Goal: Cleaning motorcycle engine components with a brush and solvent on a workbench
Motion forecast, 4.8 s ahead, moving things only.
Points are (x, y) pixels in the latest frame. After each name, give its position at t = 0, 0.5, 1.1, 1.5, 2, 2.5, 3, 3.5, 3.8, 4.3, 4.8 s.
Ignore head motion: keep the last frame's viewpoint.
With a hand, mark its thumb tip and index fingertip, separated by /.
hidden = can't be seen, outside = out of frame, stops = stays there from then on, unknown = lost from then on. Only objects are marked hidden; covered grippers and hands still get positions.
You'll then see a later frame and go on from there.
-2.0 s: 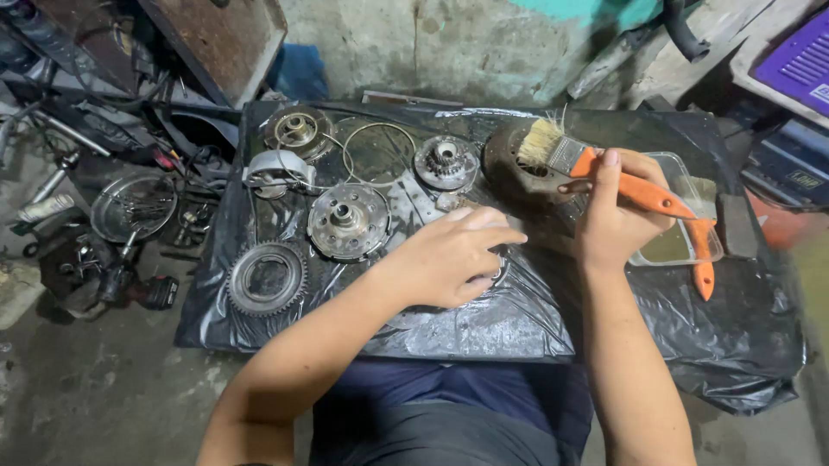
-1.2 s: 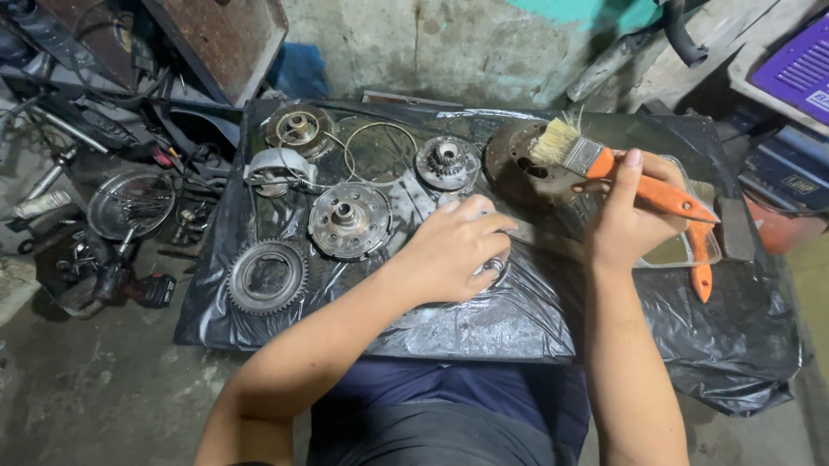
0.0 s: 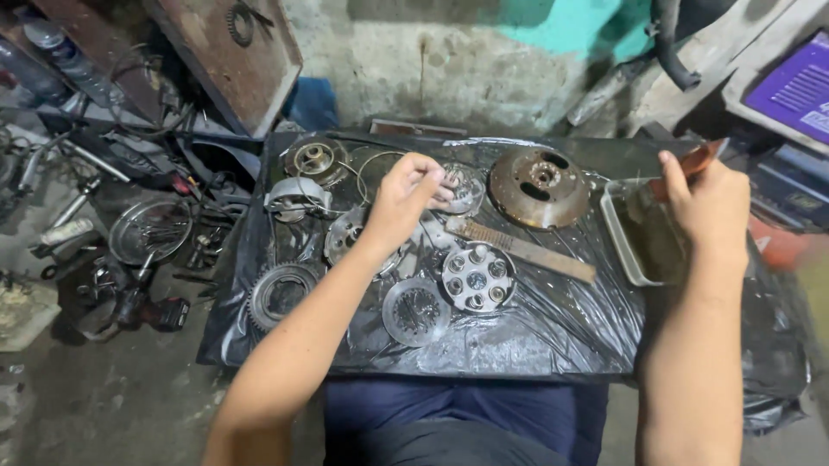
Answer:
paintbrush with orange and blue handle: (674, 179) (687, 180) (536, 203) (525, 199) (532, 198) (525, 205) (522, 203) (525, 205) (523, 209) (515, 201) (527, 189)
small round metal clutch part: (430, 179) (436, 187) (450, 193) (455, 196) (451, 195) (451, 195) (451, 190) (444, 185) (439, 189) (439, 192) (445, 187)
left hand: (441, 173)/(441, 175) (451, 187)/(451, 186) (455, 192)/(455, 185) (459, 196)/(460, 188) (456, 191)/(455, 184) (460, 201)/(457, 194) (458, 201)/(455, 192) (451, 190)/(452, 180) (450, 194)/(447, 189) stops
right hand: (665, 155)/(675, 183) (690, 154)/(693, 166) (525, 211)/(529, 196) (514, 198)/(519, 190) (521, 196)/(526, 189) (522, 197)/(520, 193) (513, 198)/(511, 193) (522, 201)/(519, 193) (516, 206)/(514, 199) (511, 196)/(508, 190) (522, 185)/(520, 180)

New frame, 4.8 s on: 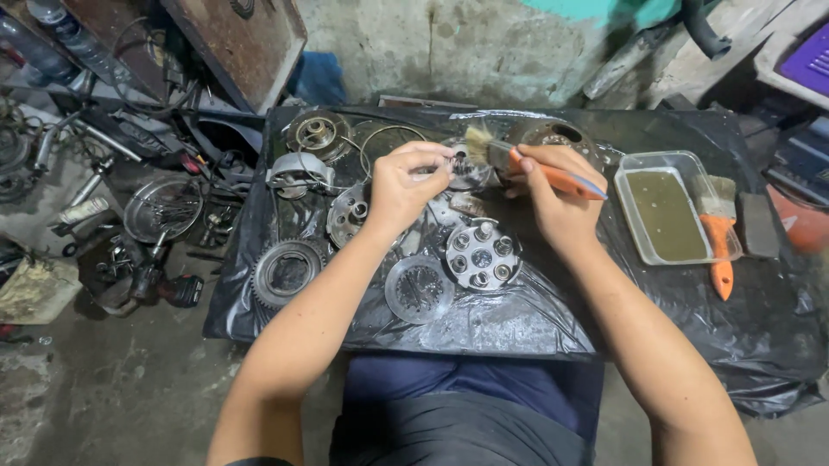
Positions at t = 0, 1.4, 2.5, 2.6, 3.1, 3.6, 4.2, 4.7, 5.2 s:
paintbrush with orange and blue handle: (528, 164) (536, 172) (533, 176) (527, 178) (536, 168) (530, 180) (535, 169) (527, 181) (512, 201)
left hand: (451, 172)/(450, 168) (463, 180)/(460, 177) (460, 175)/(458, 170) (459, 178)/(457, 172) (465, 176)/(464, 168) (461, 172)/(459, 164) (462, 171)/(459, 163) (459, 173)/(457, 165) (463, 183)/(459, 175)
right hand: (523, 160)/(521, 155) (539, 165)/(527, 167) (523, 172)/(522, 164) (517, 174)/(517, 167) (530, 162)/(530, 159) (521, 179)/(522, 169) (532, 170)/(528, 161) (521, 183)/(521, 169) (500, 206)/(499, 192)

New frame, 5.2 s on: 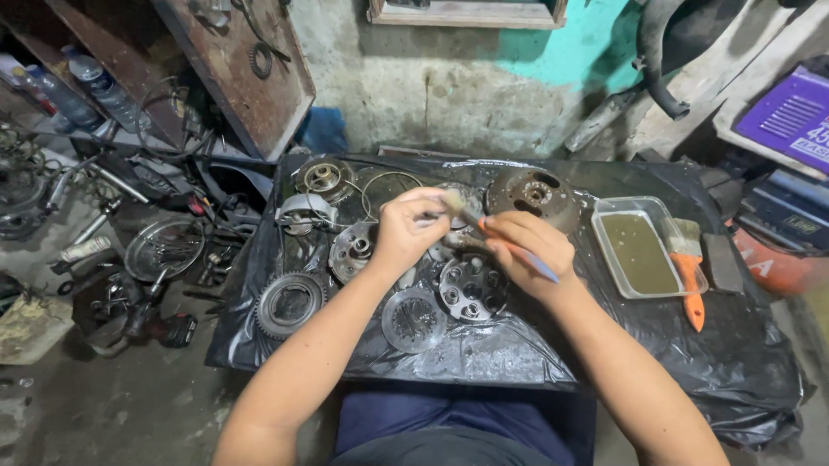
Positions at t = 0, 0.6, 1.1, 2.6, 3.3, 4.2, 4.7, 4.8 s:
paintbrush with orange and blue handle: (497, 234) (517, 217) (569, 198) (572, 206) (630, 205) (684, 206) (677, 208) (675, 206)
small round metal clutch part: (439, 212) (442, 211) (431, 237) (431, 240) hidden hidden hidden hidden
small metal clutch spring: hidden hidden hidden hidden (457, 253) (446, 218) stops
left hand: (455, 220)/(451, 213) (451, 217)/(451, 211) (433, 241)/(425, 242) (487, 297)/(474, 293) (478, 252)/(468, 259) (446, 219)/(459, 206) (452, 221)/(452, 211) (458, 224)/(447, 211)
right hand: (487, 239)/(486, 227) (513, 213)/(511, 207) (572, 192)/(564, 192) (579, 195)/(568, 197) (640, 201)/(619, 209) (698, 177)/(707, 206) (688, 179)/(701, 205) (680, 182)/(696, 204)

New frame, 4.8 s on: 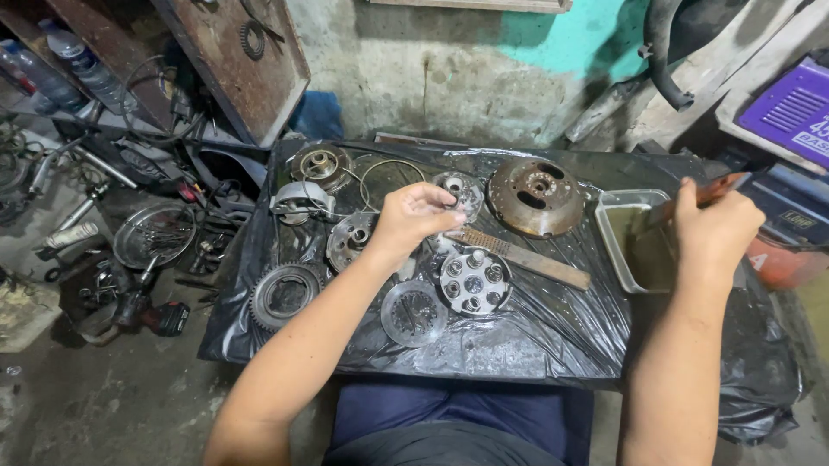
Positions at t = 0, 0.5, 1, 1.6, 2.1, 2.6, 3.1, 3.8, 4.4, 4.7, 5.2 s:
paintbrush with orange and blue handle: (681, 202) (628, 181) (521, 222) (537, 202) (540, 200) (531, 208) (533, 212) (531, 210) (517, 244) (514, 239) (504, 245)
small metal clutch spring: (452, 211) (453, 203) (449, 194) (457, 196) (458, 199) (453, 205) (448, 214) (451, 209) (444, 205) (451, 199) (446, 190)
left hand: (462, 219)/(451, 205) (458, 196)/(452, 205) (458, 199)/(455, 195) (462, 204)/(457, 187) (460, 203)/(458, 194) (459, 211)/(456, 203) (465, 216)/(456, 212) (463, 213)/(462, 208) (451, 213)/(449, 209) (452, 198)/(453, 200) (447, 194)/(447, 188)
right hand: (688, 177)/(703, 200) (621, 169)/(627, 162) (513, 223)/(515, 210) (542, 199)/(534, 196) (545, 198)/(535, 195) (526, 201)/(523, 205) (540, 209)/(533, 204) (523, 210)/(523, 202) (514, 258)/(510, 238) (504, 248)/(506, 232) (497, 258)/(498, 238)

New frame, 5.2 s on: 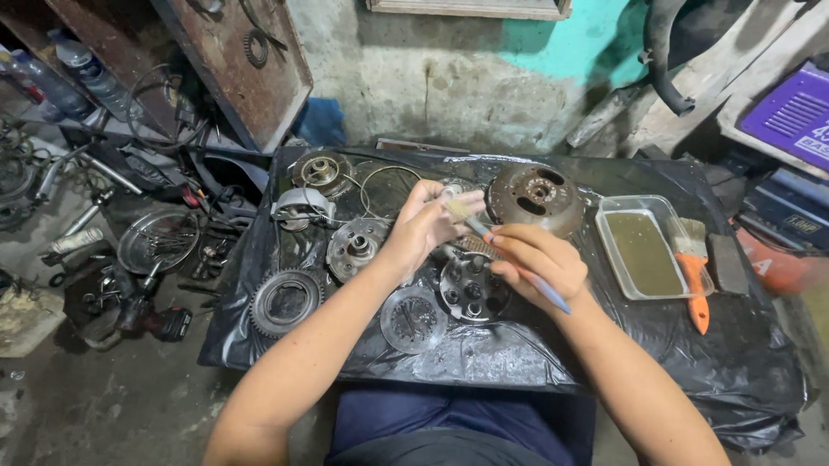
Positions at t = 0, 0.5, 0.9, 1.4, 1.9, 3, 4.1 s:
paintbrush with orange and blue handle: (503, 249) (516, 227) (520, 225) (564, 215) (560, 218) (517, 226) (534, 223)
small metal clutch spring: (446, 194) (445, 211) (445, 211) (463, 290) hidden hidden hidden
left hand: (446, 198)/(446, 192) (445, 213)/(450, 223) (443, 216)/(453, 209) (463, 306)/(470, 299) (469, 297)/(463, 294) (453, 210)/(456, 197) (451, 211)/(458, 201)
right hand: (496, 261)/(496, 242) (511, 232)/(509, 220) (515, 227)/(514, 218) (567, 218)/(559, 207) (562, 219)/(555, 211) (512, 228)/(510, 221) (544, 220)/(539, 216)

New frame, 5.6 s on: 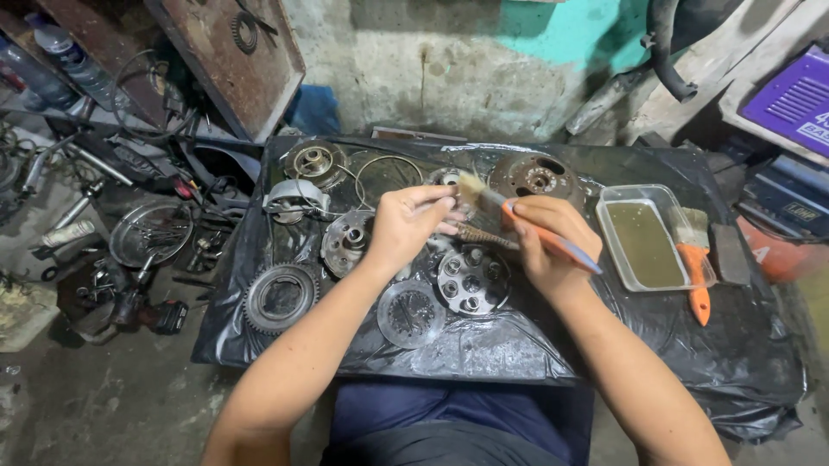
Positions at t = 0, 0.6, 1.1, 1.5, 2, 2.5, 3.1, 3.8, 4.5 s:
paintbrush with orange and blue handle: (521, 217) (511, 224) (550, 203) (572, 203) (578, 203) (581, 205) (595, 202) (641, 194) (677, 196)
small round metal clutch part: hidden hidden hidden (430, 231) (430, 231) (430, 231) hidden hidden (448, 221)
small metal clutch spring: (453, 197) (441, 196) (462, 211) (499, 285) (497, 296) stops
left hand: (451, 202)/(455, 188) (448, 199)/(451, 186) (459, 215)/(463, 200) (503, 277)/(513, 282) (501, 282)/(508, 291) (499, 292)/(512, 293) (472, 242)/(478, 234) (434, 241)/(433, 227) (457, 227)/(461, 209)
right hand: (513, 219)/(511, 211) (506, 224)/(504, 214) (560, 196)/(554, 197) (583, 198)/(577, 199) (595, 197)/(584, 198) (600, 198)/(587, 200) (620, 195)/(604, 197) (668, 184)/(642, 187) (677, 169)/(685, 192)

